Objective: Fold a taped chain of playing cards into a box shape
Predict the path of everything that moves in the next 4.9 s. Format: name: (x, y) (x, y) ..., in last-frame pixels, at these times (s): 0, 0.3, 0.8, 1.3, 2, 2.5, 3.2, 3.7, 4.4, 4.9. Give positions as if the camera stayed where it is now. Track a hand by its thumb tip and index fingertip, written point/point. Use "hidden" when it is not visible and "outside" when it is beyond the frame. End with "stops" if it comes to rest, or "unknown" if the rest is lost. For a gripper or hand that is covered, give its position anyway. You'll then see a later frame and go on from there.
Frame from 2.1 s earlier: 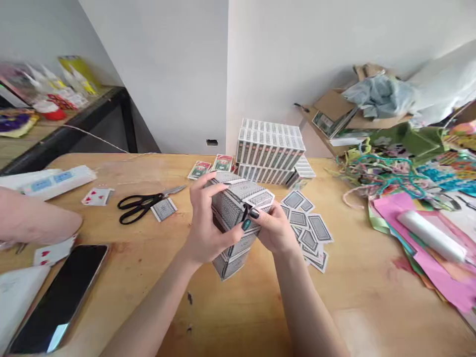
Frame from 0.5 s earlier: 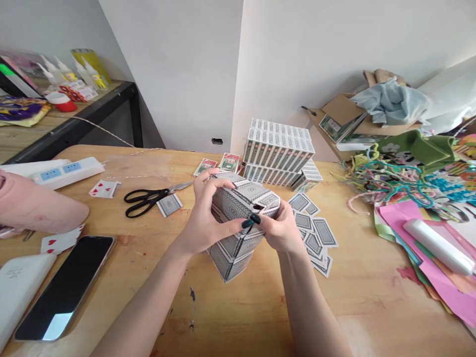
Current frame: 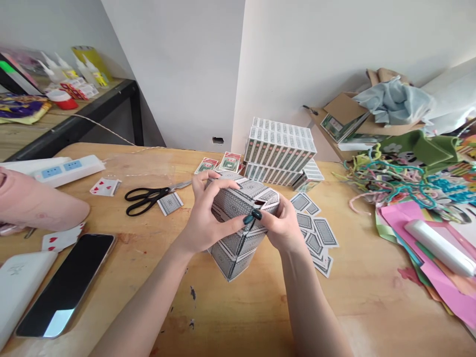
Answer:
box made of taped playing cards: (238, 225) (238, 226) (239, 226) (242, 226) (249, 224) (248, 224) (255, 230) (249, 230) (233, 244) (233, 256)
left hand: (248, 217)/(237, 191) (248, 217)/(237, 190) (245, 218)/(237, 191) (251, 221)/(239, 193) (258, 226)/(244, 193) (259, 225)/(245, 193) (242, 208)/(246, 198) (272, 236)/(252, 188) (228, 209)/(239, 198) (224, 205)/(230, 196)
right hand: (252, 214)/(252, 194) (253, 212)/(254, 195) (258, 212)/(255, 196) (260, 215)/(258, 202) (287, 197)/(274, 213) (289, 197)/(274, 212) (282, 190)/(275, 204) (264, 202)/(252, 191) (270, 227)/(253, 196) (266, 229)/(247, 226)

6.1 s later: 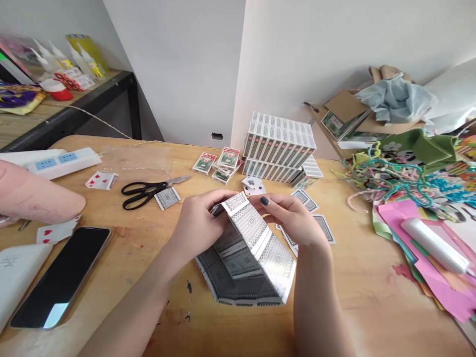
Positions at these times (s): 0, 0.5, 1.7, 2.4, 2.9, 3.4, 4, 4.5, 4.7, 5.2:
box made of taped playing cards: (244, 253) (221, 214) (222, 196) (226, 196) (232, 196) (233, 196) (229, 192) stops
left hand: (229, 209)/(242, 199) (235, 210)/(223, 218) (217, 178)/(221, 184) (222, 189)/(213, 187) (226, 192)/(227, 200) (227, 194)/(227, 203) (229, 197)/(229, 192) (228, 194)/(228, 196) (228, 195)/(229, 199) (229, 196)/(231, 199)
right hand: (264, 201)/(250, 202) (239, 217)/(237, 194) (228, 218)/(237, 193) (226, 224)/(235, 203) (235, 210)/(243, 204) (229, 209)/(242, 206) (232, 208)/(240, 205) (233, 207)/(238, 205) (233, 206)/(239, 207) (234, 204)/(235, 213)

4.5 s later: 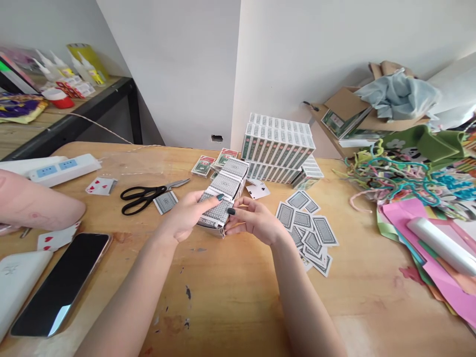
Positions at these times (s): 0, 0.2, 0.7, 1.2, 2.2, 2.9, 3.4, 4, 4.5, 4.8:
left hand: (225, 198)/(226, 200) (226, 198)/(226, 203) (227, 199)/(229, 203) (228, 199)/(228, 206) (232, 206)/(231, 206) (232, 200)/(231, 201) (229, 208)/(218, 182) (227, 208)/(227, 197) (229, 203)/(229, 198) (235, 206)/(236, 202)
right hand: (230, 211)/(236, 209) (230, 210)/(237, 210) (231, 208)/(233, 217) (230, 209)/(234, 215) (224, 216)/(241, 213) (235, 216)/(234, 211) (232, 217)/(229, 215) (237, 221)/(234, 218) (233, 219)/(228, 218) (234, 219)/(233, 221)

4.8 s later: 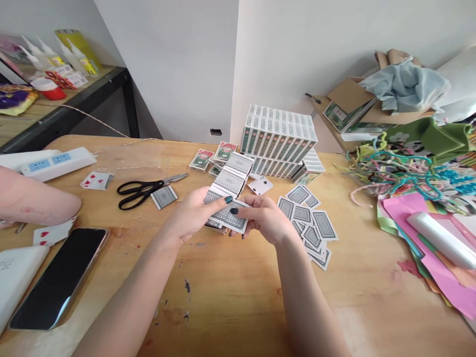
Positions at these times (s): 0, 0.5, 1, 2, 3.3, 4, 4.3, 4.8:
box made of taped playing cards: (228, 191) (236, 210) (234, 211) (232, 211) (238, 203) (236, 209) (235, 210) (226, 202)
left hand: (234, 200)/(234, 196) (223, 206)/(214, 217) (214, 193)/(211, 205) (191, 177)/(212, 192) (209, 196)/(213, 188) (221, 204)/(223, 206) (226, 215)/(226, 217) (229, 212)/(236, 204)
right hand: (233, 214)/(231, 215) (270, 180)/(275, 190) (258, 189)/(253, 187) (254, 191)/(253, 191) (260, 187)/(261, 188) (261, 184)/(262, 183) (276, 178)/(280, 176) (239, 210)/(239, 216)

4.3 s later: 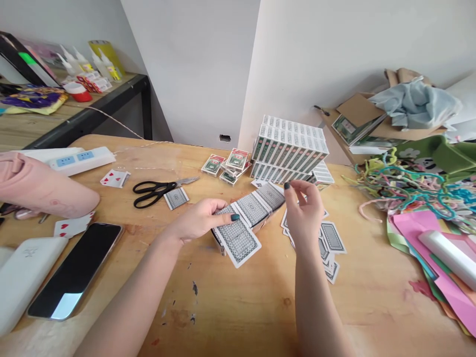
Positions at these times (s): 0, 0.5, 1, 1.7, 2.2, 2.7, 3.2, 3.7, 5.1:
box made of taped playing cards: (248, 215) (241, 207) (240, 194) (222, 183) (226, 197) (217, 215) (215, 208) (222, 202) (222, 203)
left hand: (240, 220)/(238, 221) (244, 216)/(249, 209) (253, 227)/(255, 211) (259, 224)/(260, 219) (258, 223)/(257, 211) unknown
right hand: (289, 186)/(292, 185) (255, 216)/(253, 221) (263, 216)/(261, 218) (273, 220)/(270, 224) (262, 206)/(265, 207) (268, 223)/(266, 228) (264, 224)/(269, 228) (261, 216)/(260, 218) (266, 211)/(264, 217)

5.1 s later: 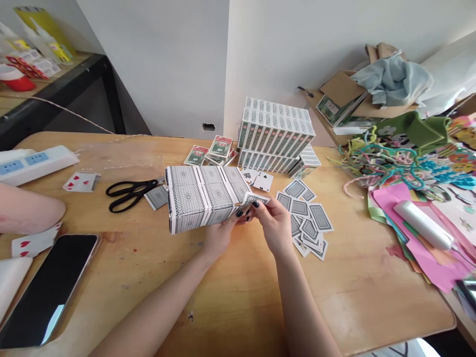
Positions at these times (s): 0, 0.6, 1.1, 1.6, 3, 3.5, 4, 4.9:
box made of taped playing cards: (208, 197) (201, 201) (204, 200) (203, 202) (195, 211) (218, 248) (226, 253) (225, 253)
right hand: (255, 201)/(254, 208) (255, 211)/(259, 206) (256, 212)/(261, 212) (256, 213)/(262, 211) (250, 209)/(249, 211) (262, 205)/(260, 215) (254, 205)/(254, 210) (255, 206)/(252, 208)

